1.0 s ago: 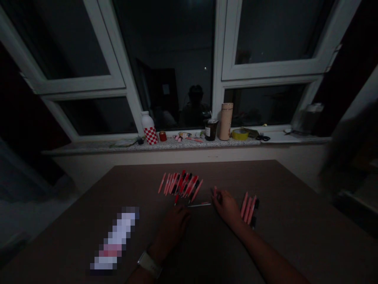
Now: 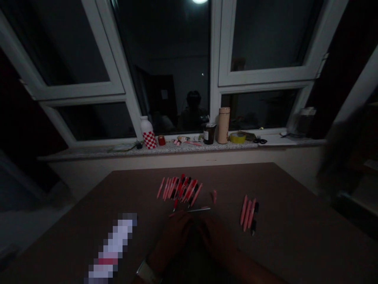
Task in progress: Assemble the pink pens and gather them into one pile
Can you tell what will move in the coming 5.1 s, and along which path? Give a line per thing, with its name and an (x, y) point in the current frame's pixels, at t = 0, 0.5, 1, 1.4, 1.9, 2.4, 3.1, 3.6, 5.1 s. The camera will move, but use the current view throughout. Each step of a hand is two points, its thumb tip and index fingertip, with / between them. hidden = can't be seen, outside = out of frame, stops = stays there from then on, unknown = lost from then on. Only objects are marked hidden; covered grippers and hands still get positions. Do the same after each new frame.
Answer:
left hand: (190, 224)/(196, 222) (187, 221)/(192, 220) (189, 223)/(193, 220) (195, 229)/(197, 226) (182, 216)/(184, 213) (192, 210)/(193, 208) (188, 214)/(192, 211) (199, 218)/(198, 218) (200, 219)/(201, 221)
right hand: (201, 227)/(195, 219) (203, 225)/(198, 220) (202, 225)/(198, 218) (199, 228)/(196, 228) (205, 222)/(203, 222) (207, 223)/(207, 223) (205, 222)/(205, 222) (203, 227)/(202, 225) (203, 224)/(200, 222)

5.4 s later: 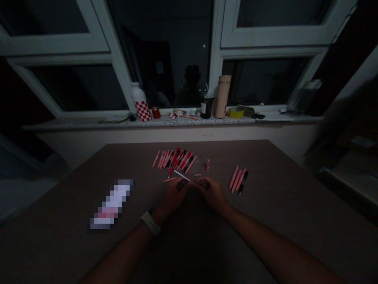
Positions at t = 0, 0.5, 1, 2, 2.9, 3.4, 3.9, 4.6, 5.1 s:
white pen refill: (184, 177) (185, 179) (187, 180) (192, 194) (185, 182) (184, 182) (179, 173) (182, 179) (183, 183)
pink pen upper barrel with clip: (208, 165) (208, 165) (208, 165) (208, 165) (208, 165) (210, 167) (201, 171) (199, 184) (202, 183)
small pink pen plunger: (198, 175) (198, 175) (198, 175) (198, 175) (198, 175) (198, 175) (197, 176) (191, 186) (193, 185)
left hand: (191, 182)/(192, 182) (186, 180)/(193, 184) (176, 176)/(193, 179) (196, 191)/(192, 183) (185, 178)/(183, 176) (184, 178)/(181, 177) (181, 176)/(181, 175) (189, 182)/(189, 184) (191, 185)/(192, 187)
right hand: (194, 185)/(195, 184) (198, 180)/(199, 180) (198, 179)/(199, 181) (195, 185)/(195, 181) (203, 167)/(207, 161) (206, 168)/(205, 169) (196, 176)/(199, 171) (191, 187)/(191, 186) (194, 187)/(195, 186)

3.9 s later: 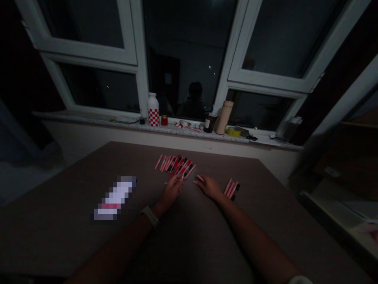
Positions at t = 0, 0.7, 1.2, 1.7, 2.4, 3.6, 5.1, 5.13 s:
white pen refill: (182, 177) (184, 182) (185, 186) (185, 190) (185, 188) (183, 183) (186, 183) (187, 184)
pink pen upper barrel with clip: (200, 178) (199, 189) (202, 189) (204, 188) (209, 183) (198, 192) (195, 193) (194, 194)
small pink pen plunger: (196, 182) (192, 189) (193, 190) (194, 190) (195, 189) hidden hidden hidden
left hand: (184, 179)/(183, 179) (190, 186)/(189, 188) (192, 189)/(192, 191) (194, 192)/(194, 192) (194, 191)/(194, 192) (191, 186)/(190, 187) (188, 183)/(190, 187) (188, 184)/(191, 188)
right hand: (195, 182)/(197, 178) (192, 190)/(192, 190) (194, 191)/(195, 190) (195, 190)/(198, 194) (208, 178)/(203, 185) (194, 194)/(193, 193) (190, 196)/(191, 194) (190, 196)/(191, 194)

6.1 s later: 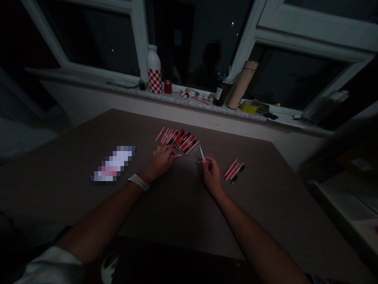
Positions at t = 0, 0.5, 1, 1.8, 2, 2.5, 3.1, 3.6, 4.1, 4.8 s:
white pen refill: (202, 154) (195, 158) (192, 159) hidden hidden hidden hidden hidden hidden hidden
pink pen front barrel: (175, 156) (178, 152) (178, 152) (183, 162) (184, 162) (183, 161) (183, 161) (182, 161) stops
pink pen upper barrel with clip: (204, 163) (200, 165) (197, 166) (193, 168) (195, 169) (193, 167) (192, 168) (192, 167) (195, 169) (197, 168)
left hand: (179, 155)/(176, 155) (181, 151)/(182, 150) (182, 153)/(183, 153) (188, 165)/(188, 164) (189, 165)/(188, 164) (189, 164)/(187, 164) (189, 163)/(187, 164) (188, 162)/(185, 164) (188, 161)/(185, 164) (186, 158)/(184, 162)
right hand: (203, 160)/(203, 159) (200, 163)/(195, 161) (197, 165)/(192, 163) (192, 168)/(188, 170) (190, 169)/(189, 169) (190, 169)/(189, 170) (191, 168)/(189, 172) (190, 169)/(189, 170) (191, 168)/(191, 169) (193, 166)/(193, 168)

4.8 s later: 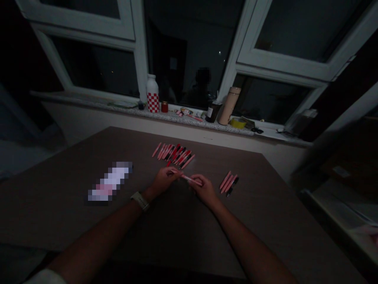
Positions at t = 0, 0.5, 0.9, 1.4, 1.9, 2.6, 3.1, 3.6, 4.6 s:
pink pen front barrel: (178, 174) (184, 177) (187, 176) (185, 169) (187, 163) stops
pink pen upper barrel with clip: (194, 181) (198, 175) (202, 173) (196, 163) (192, 158) stops
pink click pen: (225, 180) (225, 180) (225, 180) (225, 180) (225, 180) (225, 180) (226, 179) (218, 179) (198, 177)
left hand: (183, 173)/(181, 177) (186, 177)/(183, 180) (186, 177)/(186, 179) (180, 170)/(181, 170) (187, 163)/(188, 156) (209, 180)/(210, 180) (220, 183)/(219, 182) unknown
right hand: (190, 180)/(190, 182) (206, 168)/(194, 173) (208, 168)/(199, 171) (211, 168)/(207, 167) (207, 170)/(203, 170) (209, 179)/(204, 183) (207, 182)/(202, 189) (205, 183)/(201, 188) (197, 174)/(196, 183)

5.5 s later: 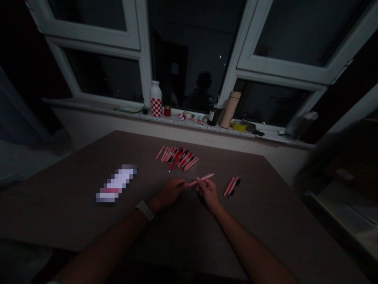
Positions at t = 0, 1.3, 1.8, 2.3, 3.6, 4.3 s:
left hand: (188, 183)/(185, 190) (187, 181)/(185, 190) (187, 179)/(186, 181) (185, 179)/(182, 182) (182, 175)/(181, 185) (186, 179)/(185, 183)

